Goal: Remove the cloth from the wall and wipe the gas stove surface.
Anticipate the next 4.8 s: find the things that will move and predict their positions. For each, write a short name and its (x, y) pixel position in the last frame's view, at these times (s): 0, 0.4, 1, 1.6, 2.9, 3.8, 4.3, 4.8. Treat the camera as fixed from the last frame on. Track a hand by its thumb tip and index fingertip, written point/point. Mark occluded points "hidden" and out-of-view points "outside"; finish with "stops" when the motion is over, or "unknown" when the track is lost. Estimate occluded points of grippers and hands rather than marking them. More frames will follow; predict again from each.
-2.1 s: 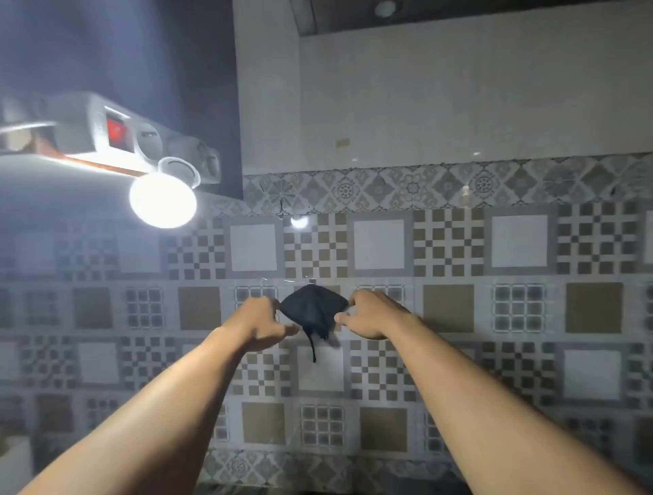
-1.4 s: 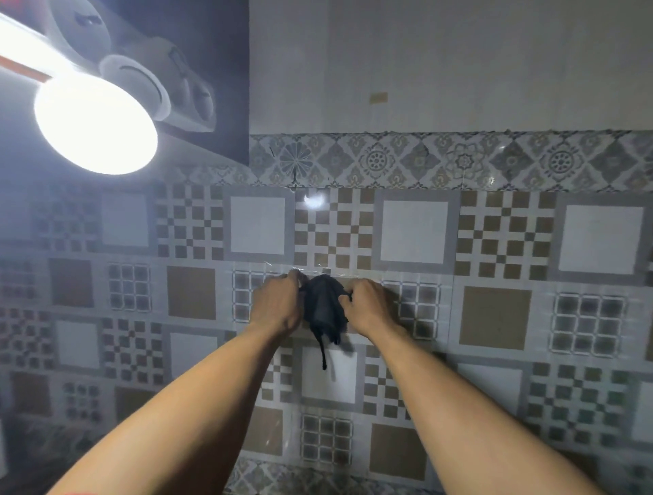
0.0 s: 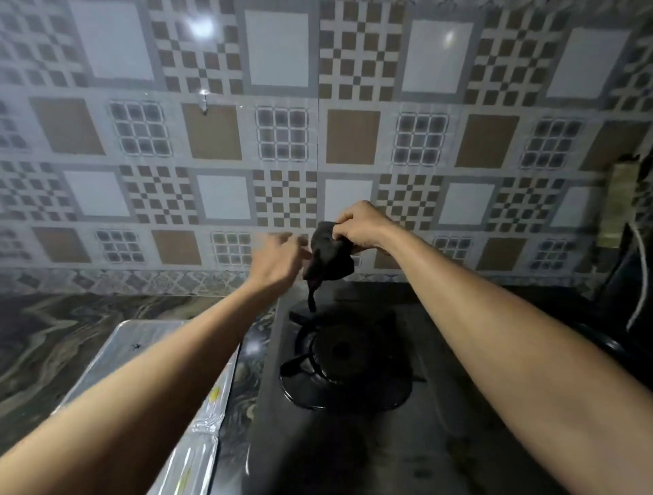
black cloth: (329, 256) (316, 261) (308, 290) (319, 294) (422, 287) (469, 314) (416, 317) (483, 329)
left hand: (297, 236)/(310, 248) (360, 337)/(343, 306) (360, 336)/(336, 305) (364, 334)/(344, 305) (405, 343)/(385, 307) (397, 344)/(383, 312) (396, 345)/(379, 312) (404, 349)/(393, 318)
right hand: (339, 236)/(341, 241) (328, 240)/(312, 238) (311, 284)/(299, 278) (329, 290)/(308, 284) (420, 296)/(411, 283) (466, 321)/(462, 307) (407, 326)/(396, 314) (482, 335)/(480, 324)

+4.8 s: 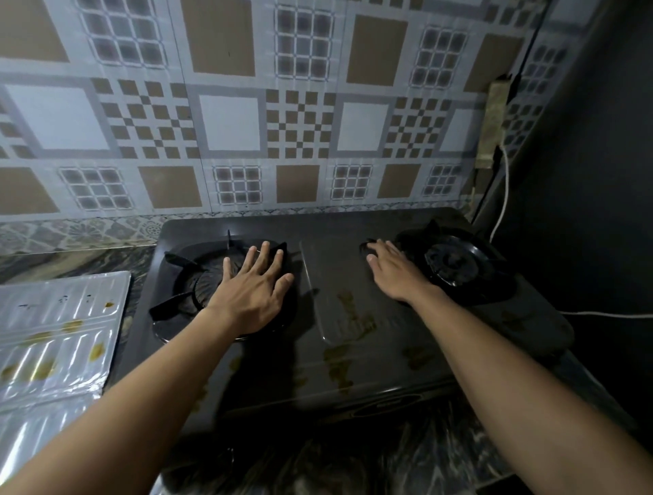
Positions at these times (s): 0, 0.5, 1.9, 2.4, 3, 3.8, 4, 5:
black cloth: (371, 249) (370, 274) (379, 347) (440, 332) (517, 315) (531, 288) (518, 271) (430, 211)
left hand: (288, 275)/(280, 247) (289, 278)/(281, 250) (293, 285)/(292, 259) (373, 305)/(362, 270) (417, 316)/(396, 281) (421, 320)/(397, 270) (422, 317)/(399, 265) (419, 316)/(399, 263)
right hand: (369, 255)/(371, 245) (361, 283)/(363, 268) (380, 370)/(372, 346) (441, 348)/(433, 326) (525, 322)/(516, 308) (537, 288)/(527, 277) (522, 268)/(508, 261) (439, 213)/(433, 206)

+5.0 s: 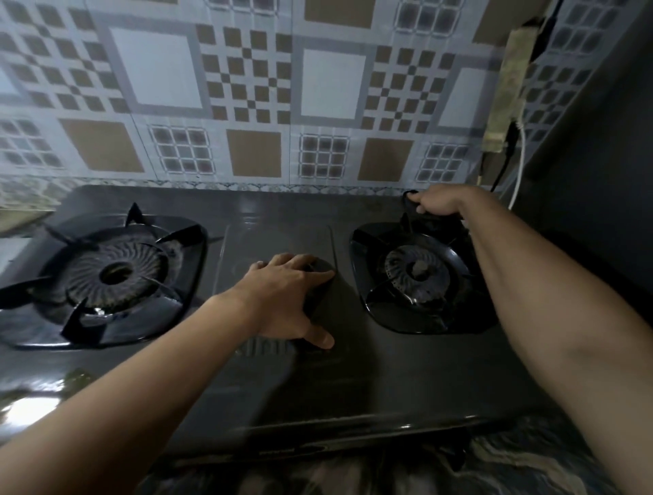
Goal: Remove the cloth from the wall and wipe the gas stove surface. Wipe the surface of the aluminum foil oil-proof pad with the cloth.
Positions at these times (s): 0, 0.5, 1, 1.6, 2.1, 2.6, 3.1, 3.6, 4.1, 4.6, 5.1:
black cloth: (410, 201) (350, 195) (308, 197) (223, 255) (177, 357) outside outside (65, 397) outside outside hidden
left hand: (335, 343)/(336, 266) (335, 339)/(336, 264) (280, 301)/(281, 269) (118, 260)/(126, 220) (83, 285)/(112, 245) (90, 294)/(117, 249) (90, 292)/(119, 249) (81, 288)/(106, 245) outside outside unknown
right hand: (418, 204)/(416, 194) (359, 202)/(354, 197) (310, 209)/(302, 190) (231, 256)/(215, 235) (139, 370)/(173, 333) outside outside (18, 431)/(72, 388) outside outside unknown

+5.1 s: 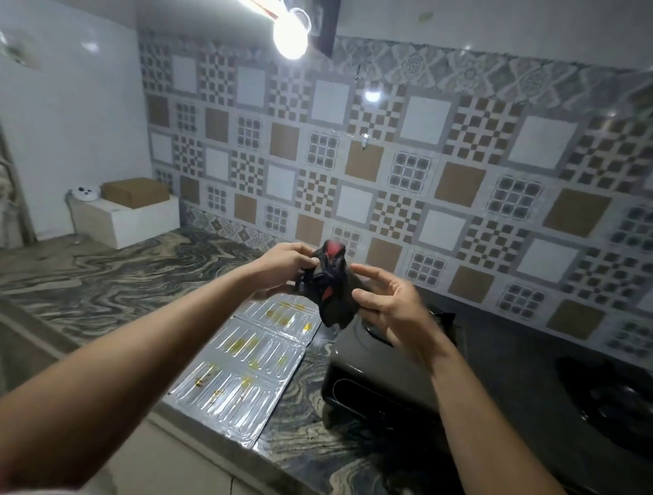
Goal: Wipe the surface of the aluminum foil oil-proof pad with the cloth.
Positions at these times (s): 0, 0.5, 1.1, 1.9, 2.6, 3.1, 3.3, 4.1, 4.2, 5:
black cloth: (331, 285) (341, 287) (291, 274) (265, 291) (256, 293) (261, 286) (266, 282) (307, 294) (311, 297) (269, 297)
left hand: (318, 264)/(322, 263) (345, 301)/(339, 274) (278, 239)/(283, 248) (254, 278)/(254, 278) (245, 285)/(257, 265) (236, 292)/(260, 268) (236, 291)/(260, 268) (236, 290)/(260, 268) (236, 289)/(260, 268) (231, 290)/(260, 269)
right hand: (352, 293)/(347, 272) (348, 259)/(349, 260) (320, 275)/(309, 262) (288, 279)/(275, 277) (268, 274)/(274, 268) (246, 283)/(256, 274) (252, 278)/(263, 270) (297, 289)/(309, 284) (301, 292)/(314, 288) (257, 293)/(266, 285)

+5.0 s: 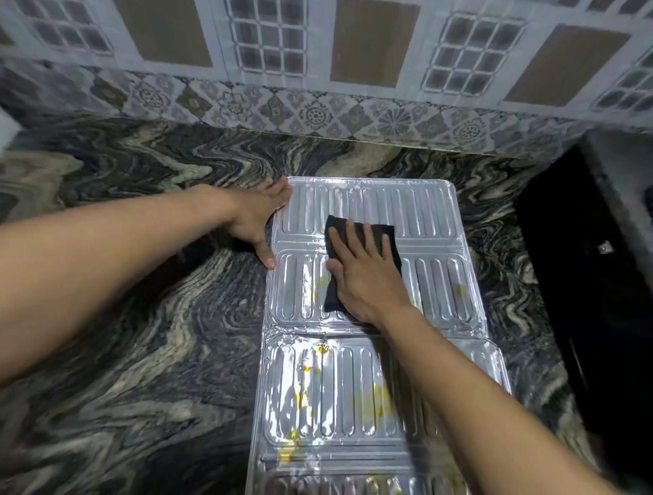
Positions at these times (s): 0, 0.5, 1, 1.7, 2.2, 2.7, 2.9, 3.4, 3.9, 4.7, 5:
black cloth: (359, 255) (361, 287) (378, 288) (446, 310) (420, 387) (334, 386) (285, 424) (397, 399) (471, 426) (403, 475) (477, 469)
left hand: (274, 270)/(287, 183) (275, 269)/(286, 183) (285, 354)/(284, 247) (276, 351)/(287, 246) (279, 352)/(290, 248) (271, 341)/(288, 252) (269, 340)/(286, 253) (281, 401)/(300, 308) (263, 440)/(297, 311) (251, 405)/(294, 302) (254, 403)/(309, 323)
right hand: (332, 258)/(333, 225) (346, 299)/(333, 269) (357, 292)/(355, 258) (448, 324)/(445, 272) (406, 396)/(392, 351) (303, 396)/(298, 342) (260, 457)/(247, 402) (369, 398)/(365, 351) (446, 418)/(456, 374) (380, 479)/(380, 418) (450, 456)/(462, 408)

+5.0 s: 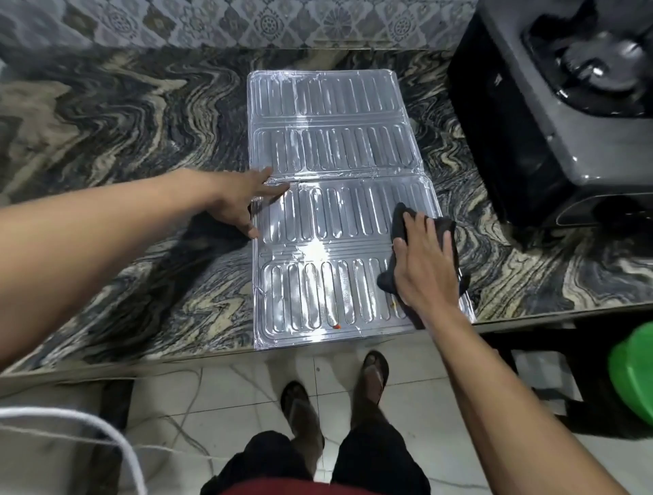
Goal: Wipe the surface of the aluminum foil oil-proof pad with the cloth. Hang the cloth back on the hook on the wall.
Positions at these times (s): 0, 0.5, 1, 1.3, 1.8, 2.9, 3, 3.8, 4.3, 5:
black cloth: (421, 247) (307, 298) (431, 271) (441, 264) (554, 250) outside outside outside outside outside
left hand: (255, 236)/(288, 177) (255, 236)/(288, 176) (246, 214)/(287, 185) (294, 227)/(318, 189) (510, 227)/(503, 216) outside outside outside outside outside
right hand: (400, 238)/(409, 215) (298, 319)/(285, 288) (403, 278)/(406, 254) (428, 291)/(423, 277) (555, 217)/(545, 216) outside outside outside outside outside

